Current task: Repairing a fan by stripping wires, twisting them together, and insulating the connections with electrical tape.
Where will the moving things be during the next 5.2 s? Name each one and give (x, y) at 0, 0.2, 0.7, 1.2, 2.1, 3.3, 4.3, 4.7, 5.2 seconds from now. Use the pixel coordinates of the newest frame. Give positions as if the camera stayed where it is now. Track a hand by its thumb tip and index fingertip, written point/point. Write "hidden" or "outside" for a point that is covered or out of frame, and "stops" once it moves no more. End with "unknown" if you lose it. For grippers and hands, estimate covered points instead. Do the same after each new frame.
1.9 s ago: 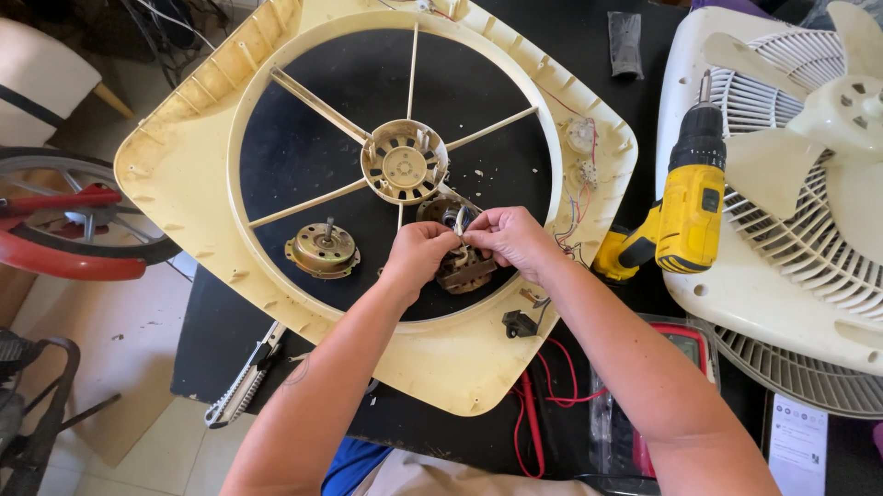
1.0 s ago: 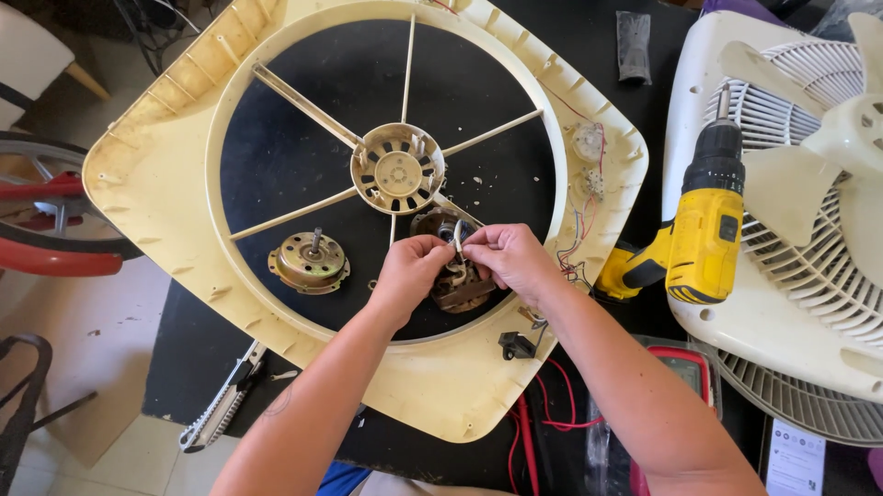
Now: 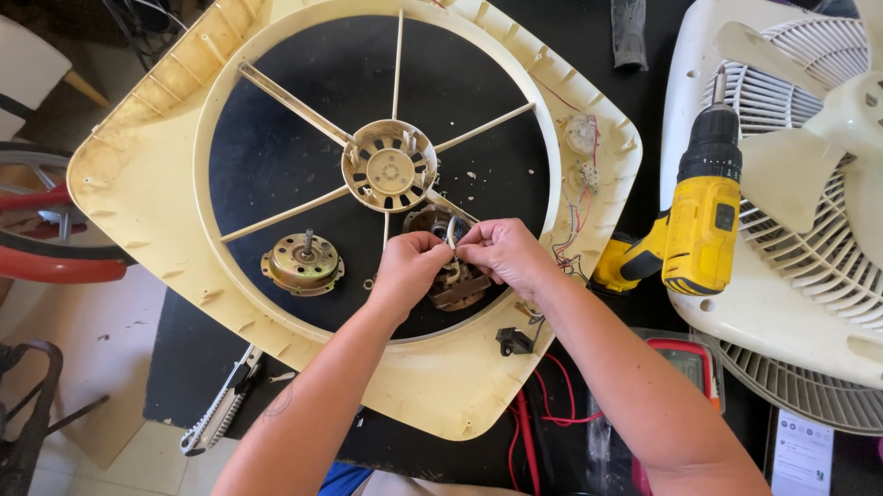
left hand: (445, 254)/(451, 261) (446, 253)/(451, 261) (443, 252)/(449, 260) (445, 249)/(450, 258) (447, 249)/(450, 257) (454, 229)/(457, 242) (433, 237)/(437, 234) (436, 241)/(438, 239) (442, 228)/(447, 231)
right hand: (453, 254)/(457, 251) (452, 254)/(456, 250) (455, 249)/(451, 246) (453, 249)/(454, 246) (456, 250)/(451, 248) (464, 238)/(461, 250) (456, 239)/(462, 224) (451, 239)/(444, 227) (452, 234)/(445, 226)

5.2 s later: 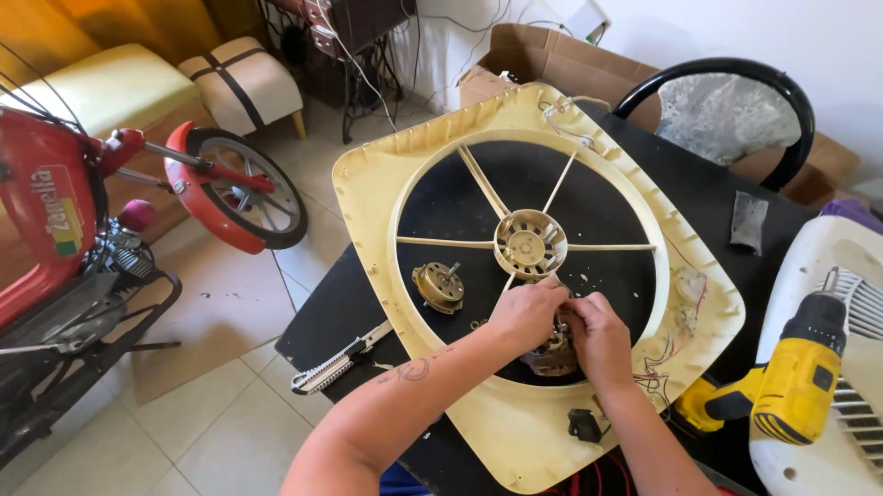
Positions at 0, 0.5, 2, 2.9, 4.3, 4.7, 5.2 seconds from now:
silver and black utility knife: (339, 361) (339, 361) (339, 361) (339, 361) (342, 361) (315, 359) (471, 325)
left hand: (555, 307)/(558, 310) (561, 310)/(561, 310) (546, 329)/(547, 333) (539, 334)/(539, 344) (350, 372)/(344, 346) (317, 378)/(306, 359) (461, 343)/(487, 313)
right hand: (561, 315)/(558, 306) (571, 313)/(569, 316) (556, 317)/(556, 324) (562, 331)/(562, 330) stops

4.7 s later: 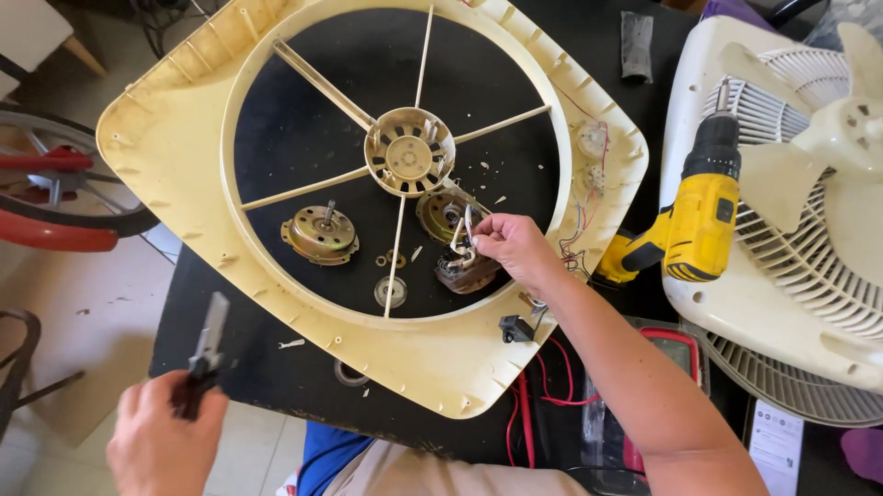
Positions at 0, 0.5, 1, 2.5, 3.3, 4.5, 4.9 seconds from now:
silver and black utility knife: (199, 372) (349, 288) (393, 217) (409, 181) (422, 186) (415, 186) (426, 179)
left hand: (210, 392)/(187, 376) (343, 313)/(363, 267) (400, 243)/(411, 224) (434, 210)/(415, 206) (445, 201)/(430, 209) (433, 218)/(435, 205) (440, 201)/(445, 193)

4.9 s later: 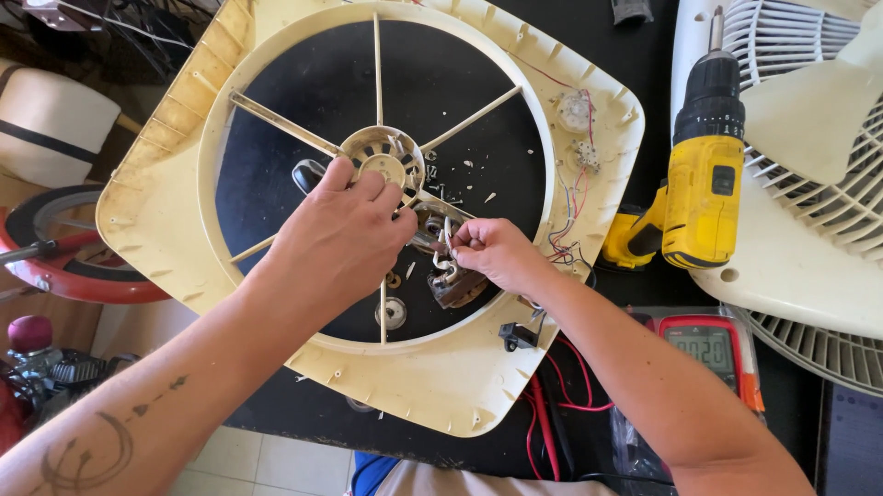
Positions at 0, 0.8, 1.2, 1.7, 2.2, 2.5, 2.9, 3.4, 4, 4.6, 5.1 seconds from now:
silver and black utility knife: (367, 212) (371, 212) (376, 208) (371, 214) (343, 245) (341, 261) (338, 272) (344, 278) (347, 275) (346, 271) (366, 263)
left hand: (387, 231)/(392, 221) (387, 232)/(392, 225) (397, 228)/(395, 224) (390, 241)/(393, 229) (351, 263)/(360, 246) (348, 273)/(360, 263) (345, 282)/(361, 267) (354, 292)/(364, 269) (361, 294)/(365, 269) (357, 277)/(360, 272) (377, 267)/(381, 269)
right hand: (458, 260)/(453, 257) (460, 261)/(448, 255) (459, 262)/(447, 253) (456, 257)/(446, 253) (448, 252)/(442, 254) (448, 246)/(441, 245) (438, 257)/(435, 248) (449, 248)/(446, 245) (447, 247)/(446, 250) (457, 248)/(457, 252) (458, 249)/(460, 253)

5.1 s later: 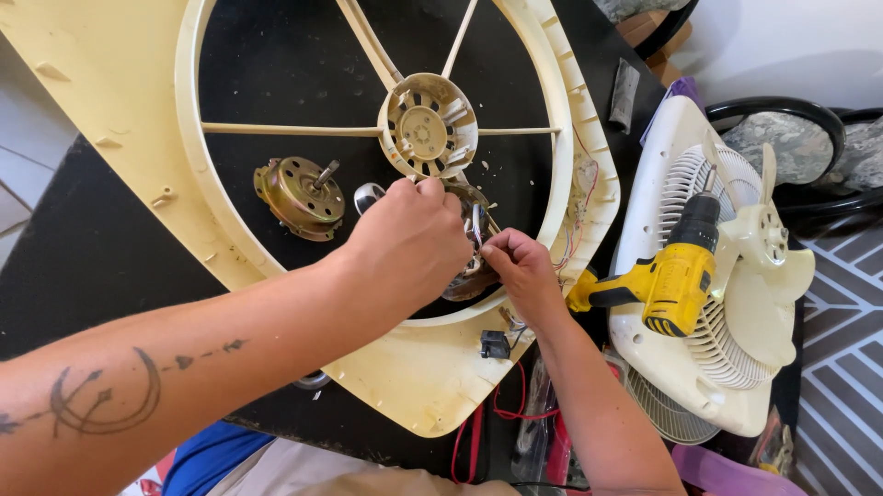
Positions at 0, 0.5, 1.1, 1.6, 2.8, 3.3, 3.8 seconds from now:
silver and black utility knife: (414, 227) (416, 221) (438, 200) (439, 203) (422, 221) (413, 232) (424, 215)
left hand: (430, 238)/(428, 241) (433, 239)/(429, 239) (455, 232)/(457, 227) (460, 241)/(457, 234) (445, 244)/(434, 240) (441, 254)/(428, 252) (438, 238)/(437, 232)

